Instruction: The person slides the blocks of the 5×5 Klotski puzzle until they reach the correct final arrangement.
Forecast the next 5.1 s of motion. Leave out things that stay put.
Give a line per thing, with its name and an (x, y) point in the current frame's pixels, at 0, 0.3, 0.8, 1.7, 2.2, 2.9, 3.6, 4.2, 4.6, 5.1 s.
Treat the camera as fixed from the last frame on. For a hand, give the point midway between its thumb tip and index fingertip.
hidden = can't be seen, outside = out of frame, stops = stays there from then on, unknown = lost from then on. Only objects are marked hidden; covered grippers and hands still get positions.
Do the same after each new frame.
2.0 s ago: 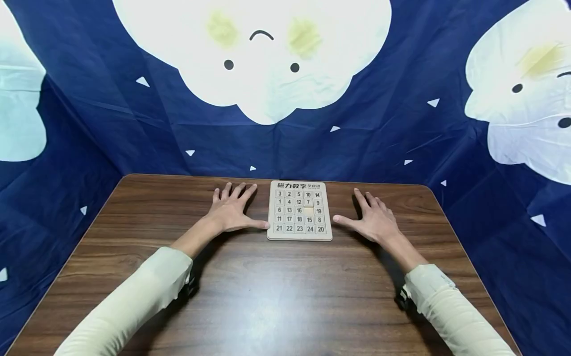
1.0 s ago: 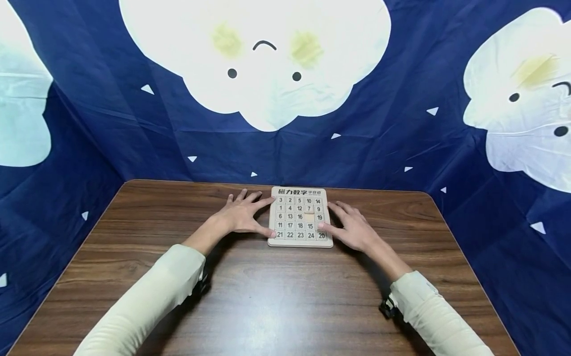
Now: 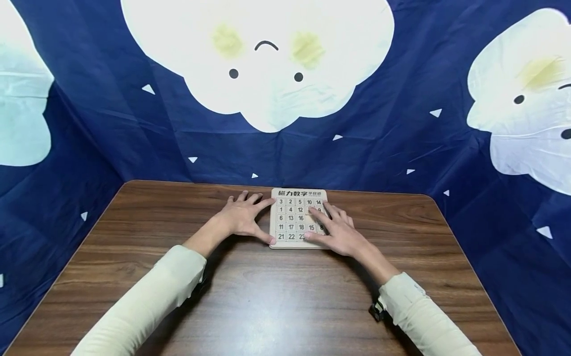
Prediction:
right hand: (300, 221) (301, 222) (299, 222) (299, 212) (291, 211) (289, 209) (285, 211) (285, 216) (276, 214) (277, 213)

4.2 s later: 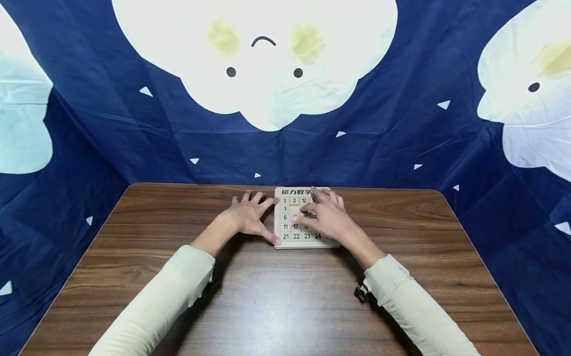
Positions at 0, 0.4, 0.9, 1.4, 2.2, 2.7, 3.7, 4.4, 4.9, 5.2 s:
right hand: (289, 216) (280, 213) (281, 213) (280, 209) (281, 209) (274, 212) (284, 215) (291, 219) stops

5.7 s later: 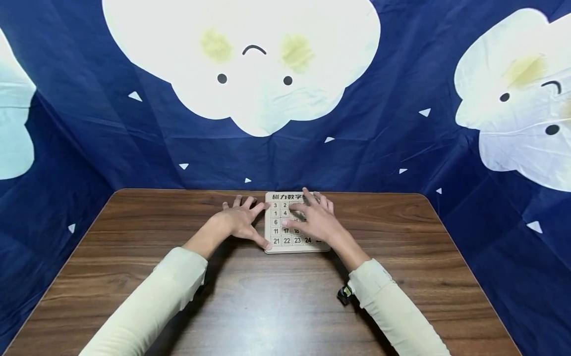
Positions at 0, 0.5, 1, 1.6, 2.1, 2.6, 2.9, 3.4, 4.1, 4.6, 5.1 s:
number 3 tile: (276, 205) (276, 205) (276, 205) (285, 205) (285, 204) (285, 204) (286, 212) stops
right hand: (279, 215) (278, 217) (278, 213) (273, 215) (267, 215) (266, 220) (273, 218) (278, 214) (279, 213) (270, 222) (265, 219)

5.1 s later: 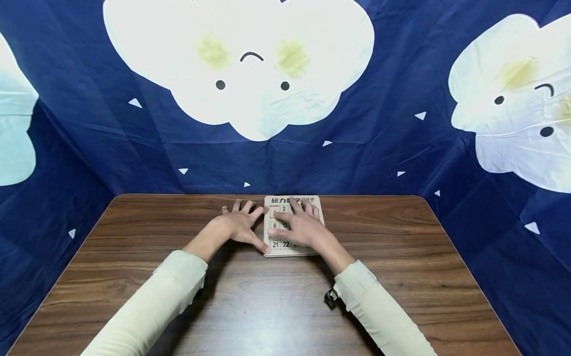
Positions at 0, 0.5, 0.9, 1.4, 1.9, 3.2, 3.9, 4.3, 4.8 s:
right hand: (264, 223) (269, 218) (278, 215) (279, 221) (275, 222) (265, 218) (265, 225) (276, 217) (269, 217)

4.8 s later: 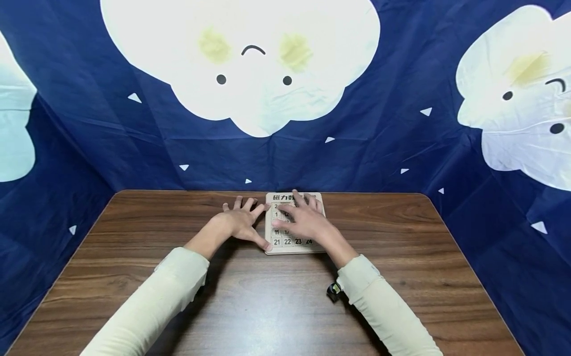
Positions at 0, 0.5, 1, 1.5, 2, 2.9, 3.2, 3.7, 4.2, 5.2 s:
right hand: (271, 214) (278, 214) (290, 214) (287, 219) (297, 211) (304, 216) (299, 216) (303, 213) (294, 213) (270, 215)

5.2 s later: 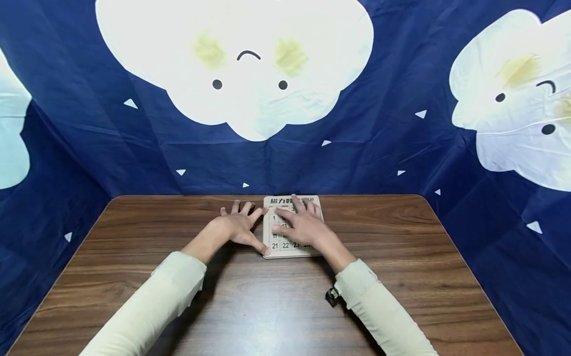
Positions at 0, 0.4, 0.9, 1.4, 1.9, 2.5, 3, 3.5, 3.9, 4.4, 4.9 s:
right hand: (267, 218) (265, 224) (279, 216) (277, 237) (263, 225) (296, 232) (268, 238) (277, 237) (287, 232) (292, 229) (292, 226)

